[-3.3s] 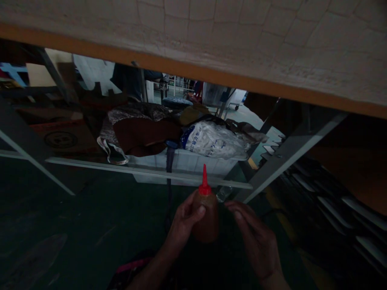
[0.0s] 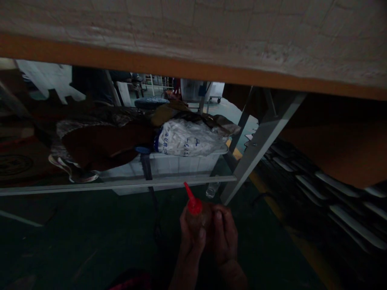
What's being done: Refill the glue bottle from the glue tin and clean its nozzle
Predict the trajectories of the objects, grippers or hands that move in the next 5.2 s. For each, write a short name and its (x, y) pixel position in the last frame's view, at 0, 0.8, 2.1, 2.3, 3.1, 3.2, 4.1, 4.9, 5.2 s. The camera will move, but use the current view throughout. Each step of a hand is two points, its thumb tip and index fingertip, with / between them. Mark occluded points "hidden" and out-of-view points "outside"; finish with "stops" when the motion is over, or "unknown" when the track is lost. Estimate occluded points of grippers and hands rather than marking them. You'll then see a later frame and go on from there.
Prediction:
amber glue squeeze bottle with red nozzle: (198, 219) (194, 222) (204, 224) (203, 224) (194, 233) (193, 234) (194, 239) (202, 233) (203, 232)
left hand: (203, 223)/(190, 202) (201, 229)/(190, 206) (208, 234)/(205, 205) (210, 238)/(205, 203) (203, 248)/(205, 211) (202, 249)/(204, 212) (180, 219)/(193, 215) (146, 202)/(168, 195) (146, 201)/(163, 193)
right hand: (219, 212)/(211, 210) (207, 222)/(207, 202) (212, 216)/(206, 207) (212, 222)/(208, 207) (205, 232)/(201, 213) (204, 231)/(201, 214) (207, 234)/(212, 201) (218, 225)/(219, 197) (221, 223)/(221, 198)

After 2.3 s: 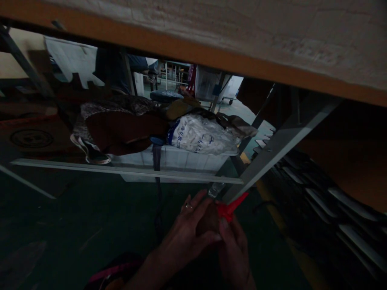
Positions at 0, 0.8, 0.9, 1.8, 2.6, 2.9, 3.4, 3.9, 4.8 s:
amber glue squeeze bottle with red nozzle: (211, 220) (204, 227) (202, 228) (203, 232) (210, 229) (211, 228) (256, 223) (247, 232) (237, 232)
left hand: (218, 234)/(215, 200) (213, 242)/(216, 207) (212, 243)/(214, 208) (192, 211)/(204, 210) (158, 191)/(178, 187) (158, 190)/(174, 184) (176, 205)/(177, 189) (221, 250)/(222, 224) (211, 237)/(208, 239)
right hand: (222, 219)/(216, 204) (214, 228)/(210, 209) (213, 227)/(210, 210) (217, 230)/(222, 200) (229, 223)/(229, 197) (231, 222)/(231, 198) (286, 215)/(266, 201) (279, 224)/(258, 196) (266, 224)/(255, 196)

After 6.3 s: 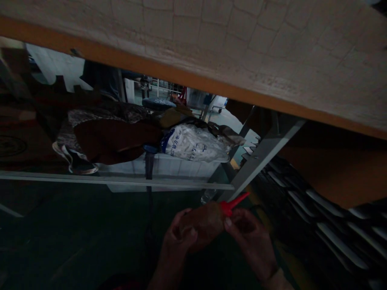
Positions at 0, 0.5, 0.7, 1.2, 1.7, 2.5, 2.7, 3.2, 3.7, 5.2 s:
amber glue squeeze bottle with red nozzle: (206, 222) (209, 230) (208, 232) (213, 241) (205, 237) (219, 231) (217, 234) (211, 247) (206, 243) (200, 248)
right hand: (225, 218)/(229, 219) (221, 222)/(214, 214) (221, 218)/(213, 217) (234, 228)/(228, 231) (226, 232)/(220, 228) (245, 214)/(241, 212) (244, 215)/(239, 212) (229, 225)/(217, 220) (227, 225)/(217, 218) (219, 231)/(211, 222)

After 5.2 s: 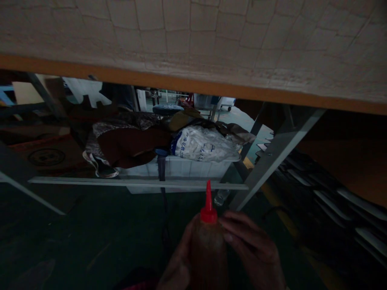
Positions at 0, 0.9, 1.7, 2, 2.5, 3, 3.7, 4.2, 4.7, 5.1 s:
amber glue squeeze bottle with red nozzle: (209, 246) (194, 235) (181, 228) (188, 234) (192, 237) (195, 233) (194, 229) (193, 227) (192, 229) (190, 230)
left hand: (198, 252)/(204, 221) (200, 252)/(190, 215) (181, 234)/(172, 207) (184, 249)/(181, 212) (200, 261)/(190, 216) (199, 246)/(190, 213) (197, 239)/(186, 213) (196, 237)/(182, 211) stops
right hand: (227, 230)/(219, 221) (220, 233)/(211, 237) (229, 238)/(223, 240) (220, 238)/(210, 227) (211, 236)/(215, 236) (216, 236)/(216, 243) (214, 224)/(204, 231) (215, 223)/(206, 222) (213, 224)/(205, 223) (215, 229)/(205, 231)

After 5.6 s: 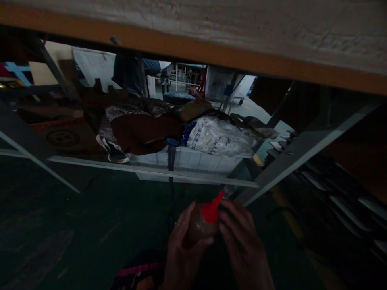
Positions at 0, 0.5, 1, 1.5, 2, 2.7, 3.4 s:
amber glue squeeze bottle with red nozzle: (203, 222) (204, 221) (205, 227) (197, 222) (197, 224) (194, 223) (187, 218)
left hand: (209, 235)/(195, 206) (205, 229)/(192, 203) (209, 236)/(197, 203) (192, 217)/(193, 205) (189, 223)/(193, 207) (190, 225)/(190, 204) (179, 216)/(183, 203)
right hand: (225, 224)/(217, 215) (230, 231)/(228, 236) (228, 229)/(219, 227) (241, 233)/(234, 235) (223, 238)/(218, 239) (216, 242)/(208, 246) (230, 242)/(225, 246)

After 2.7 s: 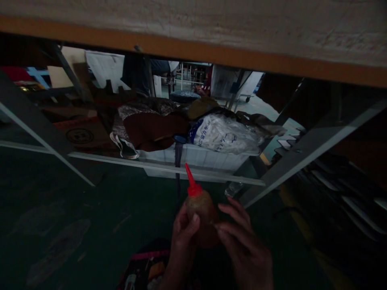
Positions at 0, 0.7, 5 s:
left hand: (198, 214)/(198, 197) (187, 206)/(191, 196) unknown
right hand: (222, 230)/(215, 233) (236, 231)/(231, 233) unknown

